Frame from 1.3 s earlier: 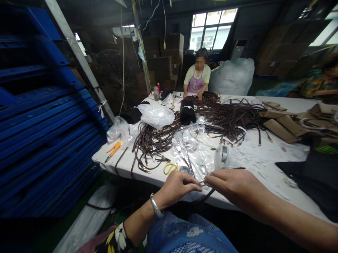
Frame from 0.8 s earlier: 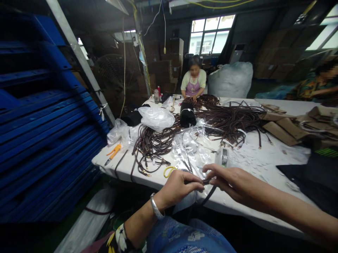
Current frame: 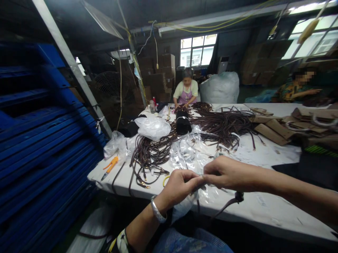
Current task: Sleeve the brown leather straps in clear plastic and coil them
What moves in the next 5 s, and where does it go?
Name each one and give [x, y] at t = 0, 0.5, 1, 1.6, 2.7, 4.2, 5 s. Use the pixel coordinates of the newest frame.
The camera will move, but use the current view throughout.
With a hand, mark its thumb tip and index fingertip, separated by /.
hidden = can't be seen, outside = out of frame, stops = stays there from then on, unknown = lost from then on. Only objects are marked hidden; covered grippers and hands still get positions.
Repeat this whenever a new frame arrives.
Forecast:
brown leather strap: [227, 193] [206, 174] [210, 169] [212, 174] [211, 178] [159, 190] [190, 187]
long clear plastic sleeve: [184, 204] [170, 200] [170, 207] [171, 210] [181, 213] [125, 218] [136, 219]
left hand: [206, 180]/[206, 186] [184, 173]/[184, 179] [197, 173]/[199, 174] [198, 177]/[200, 177] [198, 170]/[199, 177] [149, 183]/[159, 180] [170, 201]/[172, 205]
right hand: [203, 179]/[215, 186] [214, 174]/[217, 185] [219, 168]/[224, 179] [218, 171]/[223, 181] [222, 185]/[210, 181] [141, 194]/[152, 187] [198, 186]/[184, 168]

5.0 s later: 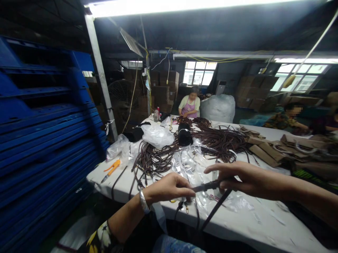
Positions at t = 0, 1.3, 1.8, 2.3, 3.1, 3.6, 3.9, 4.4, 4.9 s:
brown leather strap: [212, 186] [233, 190] [228, 192] [236, 201] [243, 189] [236, 200] [233, 211] [230, 219] [222, 208]
long clear plastic sleeve: [166, 209] [187, 211] [195, 216] [219, 223] [250, 220] [232, 214] [229, 223] [221, 228] [195, 240]
left hand: [196, 195]/[195, 201] [227, 200]/[225, 200] [225, 201]/[223, 200] [236, 208]/[235, 203] [231, 166]/[231, 176] [229, 180]/[230, 185] [232, 194]/[233, 200] [233, 203]/[239, 209] [193, 185]/[199, 192]
right hand: [221, 183]/[205, 171] [243, 189]/[224, 175] [237, 197]/[217, 174] [238, 199]/[215, 173] [238, 181]/[219, 171] [227, 179]/[210, 175] [233, 200]/[214, 193] [221, 205]/[214, 205] [226, 176]/[224, 180]

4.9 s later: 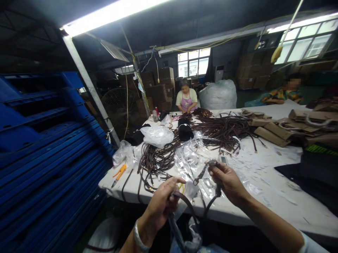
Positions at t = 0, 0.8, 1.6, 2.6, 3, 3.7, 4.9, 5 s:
brown leather strap: [206, 197] [185, 206] [193, 204] [199, 190] [204, 198] [206, 198] [211, 199] [210, 205]
long clear plastic sleeve: [178, 228] [175, 205] [173, 212] [170, 213] [175, 212] [169, 221] [171, 227] [169, 226]
left hand: [176, 179]/[185, 184] [178, 196]/[184, 199] [188, 212]/[190, 200] [191, 194]/[191, 190] [204, 203]/[203, 199] [204, 191]/[207, 207] [210, 208]/[211, 201] [212, 210]/[216, 208]
right hand: [209, 165]/[210, 170] [192, 213]/[182, 189] [201, 204]/[206, 211] [207, 198]/[209, 202] [219, 199]/[216, 205] [215, 197]/[212, 198] [218, 197]/[210, 186] [216, 200]/[207, 186]

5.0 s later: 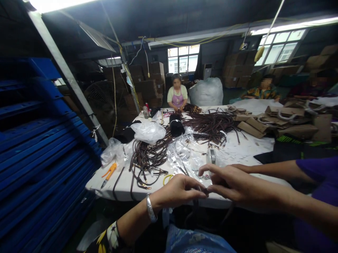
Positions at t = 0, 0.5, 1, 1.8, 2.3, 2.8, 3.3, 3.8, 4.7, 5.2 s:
brown leather strap: [205, 192] [207, 190] [205, 190] [196, 191] [198, 183] [208, 186] [193, 176] [173, 164] [130, 117] [127, 117]
long clear plastic sleeve: [167, 216] [194, 204] [187, 215] [181, 224] [175, 217] [194, 220] [170, 212] [172, 216] [111, 181] [129, 184]
left hand: [207, 197]/[210, 195] [205, 188]/[206, 178] [207, 182]/[208, 177] [197, 206]/[206, 197] [201, 192]/[203, 169] [203, 193]/[215, 179] [169, 176]/[175, 173] [172, 171]/[175, 172] [132, 130]/[136, 135] [129, 110]/[135, 116]
right hand: [211, 187]/[202, 176] [203, 205]/[194, 183] [202, 206]/[198, 201] [198, 194]/[192, 179] [188, 204]/[187, 193] [197, 197]/[195, 200] [212, 186]/[203, 174] [181, 161]/[179, 164] [125, 105]/[153, 111] [115, 98]/[134, 102]

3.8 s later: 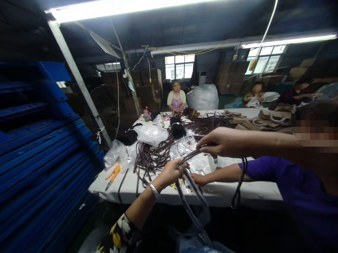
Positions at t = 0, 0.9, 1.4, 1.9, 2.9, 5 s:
brown leather strap: [190, 156] [161, 112] [161, 112] [153, 123] [178, 142] [203, 144]
long clear plastic sleeve: [191, 204] [140, 170] [162, 169] [149, 167] [179, 170] [203, 144]
left hand: [188, 164]/[190, 166] [159, 124]/[160, 130] [163, 106]/[165, 112] [160, 108]/[161, 113] [184, 117]/[182, 121] unknown
right hand: [203, 150]/[199, 154] [168, 100]/[182, 107] [159, 94]/[167, 99] [190, 68]/[200, 88] [178, 102]/[176, 101] [208, 134]/[207, 136]

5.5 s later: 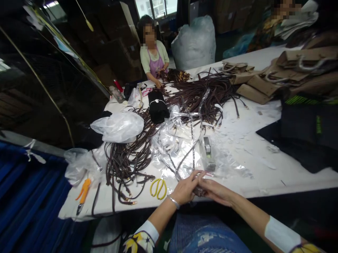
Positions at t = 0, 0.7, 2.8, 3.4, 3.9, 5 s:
brown leather strap: [193, 169] [200, 178] outside hidden outside hidden
long clear plastic sleeve: [193, 169] [200, 178] outside hidden outside hidden
left hand: [194, 192]/[205, 174] [198, 189]/[207, 180] outside unknown
right hand: [199, 180]/[193, 183] [208, 208]/[202, 200] unknown

